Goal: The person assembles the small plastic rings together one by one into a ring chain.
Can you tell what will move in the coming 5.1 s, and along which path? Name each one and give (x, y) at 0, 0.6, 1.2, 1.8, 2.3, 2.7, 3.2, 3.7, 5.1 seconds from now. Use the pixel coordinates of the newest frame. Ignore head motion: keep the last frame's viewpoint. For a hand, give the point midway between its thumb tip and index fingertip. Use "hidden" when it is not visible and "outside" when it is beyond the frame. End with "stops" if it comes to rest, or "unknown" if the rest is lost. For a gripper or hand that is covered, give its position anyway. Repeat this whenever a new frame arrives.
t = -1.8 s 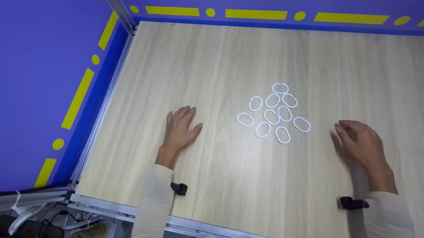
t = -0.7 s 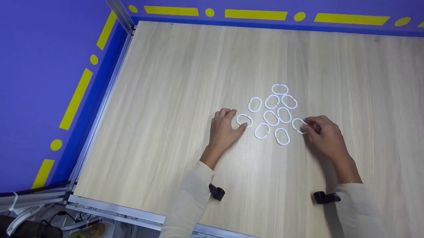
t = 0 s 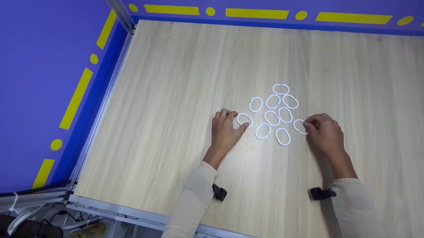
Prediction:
white plastic ring: (244, 120) (245, 121) (244, 121) (245, 123) (248, 127) (254, 132) (261, 137) (262, 139) (254, 152)
white plastic ring: (301, 127) (302, 128) (301, 127) (307, 127) (303, 128) (291, 129) (277, 130) (275, 131) (268, 144)
left hand: (245, 122) (248, 122) (247, 123) (244, 119) (247, 123) (253, 128) (259, 133) (260, 134) (264, 146)
right hand: (308, 126) (307, 127) (308, 126) (313, 126) (308, 126) (295, 128) (282, 130) (280, 131) (272, 140)

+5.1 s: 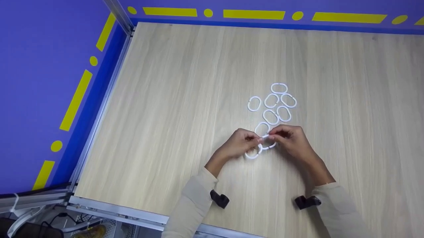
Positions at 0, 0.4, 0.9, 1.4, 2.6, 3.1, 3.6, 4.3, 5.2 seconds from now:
white plastic ring: (253, 151) (242, 148) (241, 147) (241, 147) (241, 146) (242, 146) (243, 147) (245, 151) hidden
white plastic ring: (268, 142) (257, 140) (256, 140) (255, 140) (256, 137) (256, 137) (258, 138) (259, 146) (265, 149)
white plastic ring: (282, 135) (282, 135) (282, 135) (286, 136) (272, 140) (266, 142) (263, 137) (272, 140) (269, 142)
left hand: (263, 145) (253, 141) (251, 141) (251, 141) (252, 139) (252, 138) (254, 139) (256, 145) (271, 146)
right hand: (271, 138) (290, 131) (289, 135) (290, 135) (278, 140) (272, 145) (271, 141) (278, 140) (277, 146)

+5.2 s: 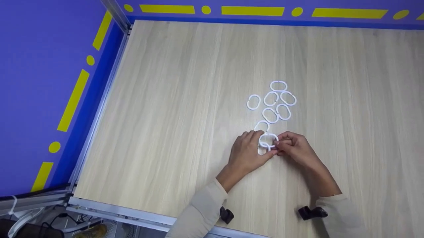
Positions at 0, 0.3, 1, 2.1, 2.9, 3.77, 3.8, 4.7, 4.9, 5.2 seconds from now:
white plastic ring: (264, 148) (264, 146) (260, 148) (244, 144) (244, 144) (244, 143) (244, 143) (243, 143) (240, 141) (238, 140)
white plastic ring: (268, 140) (269, 142) (268, 143) (254, 140) (254, 140) (255, 140) (255, 140) (254, 139) (250, 136) (248, 136)
left hand: (270, 144) (270, 145) (267, 146) (250, 145) (250, 145) (251, 145) (251, 145) (250, 144) (247, 142) (245, 141)
right hand: (277, 145) (277, 145) (275, 147) (275, 137) (260, 128) (261, 130) (260, 130) (262, 132) (262, 132) (265, 133)

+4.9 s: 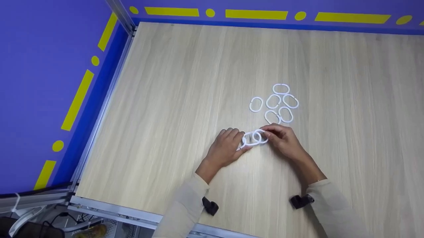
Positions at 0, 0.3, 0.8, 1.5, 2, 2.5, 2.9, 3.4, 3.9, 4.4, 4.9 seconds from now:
white plastic ring: (286, 114) (286, 114) (286, 114) (286, 114) (286, 114) (286, 114) (285, 114) (294, 123) (286, 141) (275, 143) (273, 136)
left hand: (249, 144) (247, 143) (247, 140) (265, 141) (261, 141) stops
right hand: (264, 135) (267, 136) (269, 137) (270, 137) (271, 136) (291, 120) (294, 116) (296, 123) (290, 140) (280, 145) (278, 141)

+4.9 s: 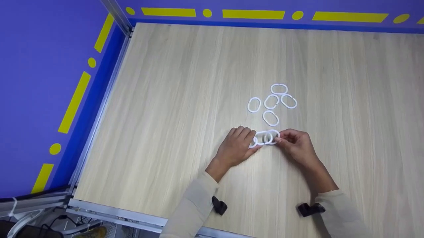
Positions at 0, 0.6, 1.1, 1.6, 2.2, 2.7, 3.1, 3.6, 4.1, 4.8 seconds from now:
white plastic ring: (289, 101) (289, 101) (289, 101) (289, 101) (289, 101) (289, 101) (289, 101) (289, 101) (291, 103) (287, 119)
right hand: (277, 141) (278, 134) (278, 137) (277, 139) (277, 140) (278, 136) (297, 113) (294, 105) (296, 106) (293, 119)

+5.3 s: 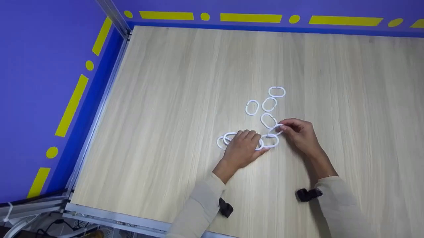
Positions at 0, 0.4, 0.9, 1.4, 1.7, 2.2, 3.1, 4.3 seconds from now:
white plastic ring: (223, 142) (223, 142) (224, 140) (222, 141) (219, 142) (210, 142) (217, 142) (217, 142)
white plastic ring: (230, 138) (230, 137) (231, 137) (230, 137) (225, 137) (215, 137) (221, 136) (221, 136)
white plastic ring: (258, 144) (259, 144) (259, 144) (258, 144) (254, 142) (244, 142) hidden hidden
white plastic ring: (269, 141) (270, 141) (270, 142) (269, 141) (264, 138) (256, 140) hidden (263, 147)
white plastic ring: (276, 130) (273, 135) (272, 136) (275, 137) (278, 138) (273, 139) stops
left hand: (264, 147) (265, 147) (265, 147) (264, 146) (260, 145) (251, 142) (267, 142) (264, 145)
right hand: (280, 129) (276, 132) (274, 132) (279, 133) (283, 139) (279, 141) (280, 138) (281, 124)

